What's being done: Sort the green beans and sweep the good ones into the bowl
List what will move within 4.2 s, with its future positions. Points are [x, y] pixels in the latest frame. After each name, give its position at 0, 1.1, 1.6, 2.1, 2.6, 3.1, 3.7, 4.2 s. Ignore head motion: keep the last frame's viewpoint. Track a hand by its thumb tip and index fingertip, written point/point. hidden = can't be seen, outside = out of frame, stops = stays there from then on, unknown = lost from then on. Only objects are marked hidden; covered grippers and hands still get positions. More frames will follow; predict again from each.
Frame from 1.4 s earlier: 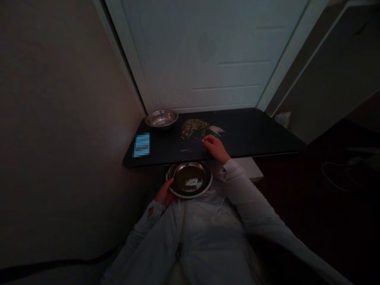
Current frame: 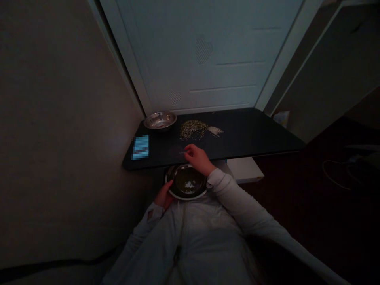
clear plastic scraper: [179, 153] [217, 127] [208, 129] [190, 130] [186, 131] stops
right hand: [186, 154]/[184, 150] [224, 128]/[225, 124] [214, 130]/[215, 126] [197, 131]/[195, 127] [191, 131]/[188, 127] [189, 132]/[185, 129] stops

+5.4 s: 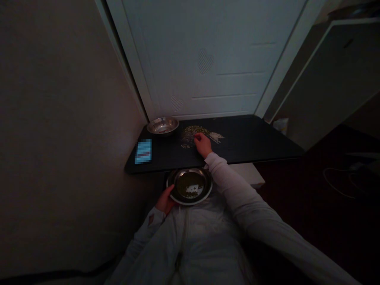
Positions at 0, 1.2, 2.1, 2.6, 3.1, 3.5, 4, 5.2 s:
clear plastic scraper: [189, 140] [187, 142] [185, 145] [185, 146] [185, 146] [185, 147] stops
small cluster of green beans: [185, 146] [185, 147] [184, 151] [184, 152] [183, 153] [184, 154] [184, 154] [184, 158]
right hand: [195, 139]/[194, 137] [192, 142]/[190, 140] [191, 144]/[189, 143] [190, 145]/[189, 143] [190, 145]/[189, 144] [190, 145]/[189, 145] [190, 146]/[189, 145] [189, 148]/[188, 148]

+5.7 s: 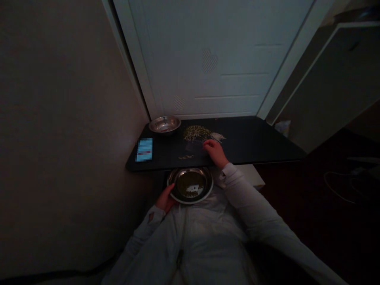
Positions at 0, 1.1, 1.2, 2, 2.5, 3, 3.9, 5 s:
clear plastic scraper: [196, 147] [196, 151] [196, 151] [196, 152] [198, 153] [195, 157] [195, 151] [197, 153]
right hand: [204, 146]/[203, 146] [205, 150]/[203, 150] [204, 151]/[203, 150] [203, 151]/[202, 152] [205, 150]/[204, 152] [202, 153]/[201, 155] [202, 153]/[201, 153] [204, 151]/[204, 151]

